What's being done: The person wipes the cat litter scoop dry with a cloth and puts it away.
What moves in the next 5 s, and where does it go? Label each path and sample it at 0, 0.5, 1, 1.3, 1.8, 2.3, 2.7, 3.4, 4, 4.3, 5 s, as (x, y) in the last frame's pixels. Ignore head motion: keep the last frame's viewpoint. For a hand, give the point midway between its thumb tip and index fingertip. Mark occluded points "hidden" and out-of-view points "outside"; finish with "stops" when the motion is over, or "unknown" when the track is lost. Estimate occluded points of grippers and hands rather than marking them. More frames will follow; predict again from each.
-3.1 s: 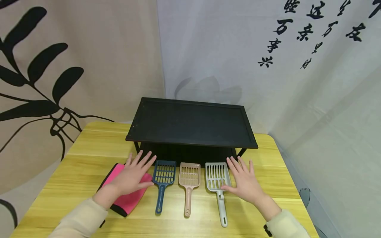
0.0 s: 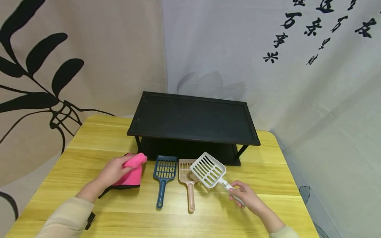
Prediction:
pink cloth with black trim: (131, 174) (140, 174) (154, 173) (167, 174) (174, 183) (173, 183) (168, 178) (151, 168) (169, 174) (163, 171) (152, 169)
white litter scoop: (215, 176) (203, 179) (193, 181) (194, 180) (194, 176) (194, 175) (192, 175) (191, 178) (188, 180) (185, 179) (189, 179)
left hand: (133, 163) (143, 160) (156, 163) (170, 170) (184, 184) (182, 181) (176, 175) (160, 158) (183, 169) (177, 167) (157, 152)
right hand: (225, 189) (214, 191) (205, 192) (201, 190) (200, 187) (201, 185) (202, 186) (204, 188) (193, 187) (194, 187) (203, 191)

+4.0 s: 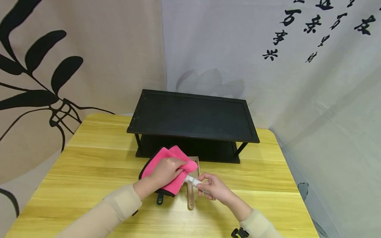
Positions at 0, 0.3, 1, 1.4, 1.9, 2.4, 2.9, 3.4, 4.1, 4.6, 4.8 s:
pink cloth with black trim: (169, 171) (163, 168) (152, 166) (147, 166) (146, 167) (151, 167) (168, 172) (160, 169) (157, 168) (170, 172) (167, 171)
left hand: (183, 166) (177, 164) (157, 150) (151, 150) (149, 151) (154, 152) (174, 163) (165, 155) (159, 153) (177, 163) (173, 160)
right hand: (193, 185) (194, 185) (202, 188) (204, 186) (205, 186) (200, 183) (193, 179) (196, 181) (199, 184) (194, 182) (195, 183)

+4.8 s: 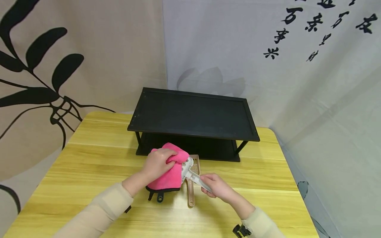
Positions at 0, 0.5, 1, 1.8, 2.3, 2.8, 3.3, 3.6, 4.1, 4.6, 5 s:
pink cloth with black trim: (167, 169) (158, 168) (157, 169) (152, 168) (143, 166) (139, 165) stops
white litter scoop: (186, 171) (188, 171) (191, 169) (192, 167) (191, 166) (190, 171) (199, 161) (210, 144) (225, 129) stops
left hand: (173, 158) (162, 152) (161, 155) (156, 153) (145, 150) (140, 148) stops
right hand: (195, 181) (200, 182) (202, 182) (202, 178) (207, 179) (207, 181) (218, 170) (226, 157) (235, 145) (236, 143) (237, 148)

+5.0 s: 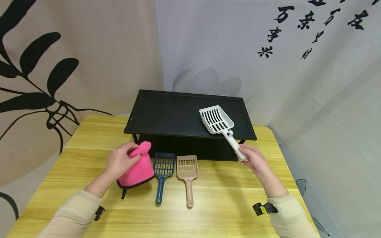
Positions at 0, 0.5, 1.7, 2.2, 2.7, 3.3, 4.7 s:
white litter scoop: (221, 126) (221, 123) (227, 116) (232, 113) stops
right hand: (234, 147) (230, 145) (228, 144) (232, 139) (215, 157) (193, 182) (203, 181)

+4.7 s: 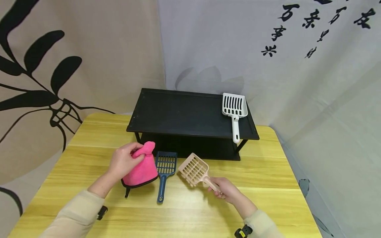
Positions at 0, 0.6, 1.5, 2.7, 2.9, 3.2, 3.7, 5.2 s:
pink cloth with black trim: (141, 168) (164, 172) (165, 167) (167, 168) (166, 167) (165, 166) (153, 161) (169, 167)
beige litter scoop: (199, 175) (191, 174) (195, 167) (190, 173) (190, 173) (191, 174) (195, 170) (192, 165)
left hand: (141, 151) (171, 157) (172, 163) (178, 163) (177, 161) (171, 157) (158, 147) (175, 159)
right hand: (205, 180) (194, 179) (200, 174) (193, 179) (195, 179) (195, 178) (199, 180) (197, 175)

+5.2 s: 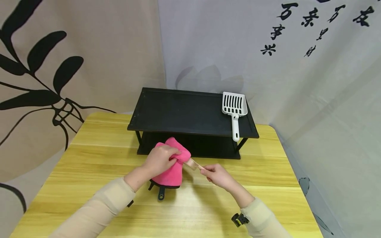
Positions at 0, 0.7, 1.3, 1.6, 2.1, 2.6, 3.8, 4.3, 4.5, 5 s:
pink cloth with black trim: (169, 165) (160, 164) (171, 168) (174, 168) (172, 166) (167, 165) (165, 165) (156, 162) (155, 161) (158, 163)
left hand: (176, 157) (165, 150) (175, 158) (181, 161) (177, 158) (171, 154) (168, 154) (157, 147) (156, 147) (160, 148)
right hand: (197, 173) (200, 174) (193, 175) (191, 174) (193, 175) (194, 175) (200, 169) (200, 175) (201, 178) (201, 180)

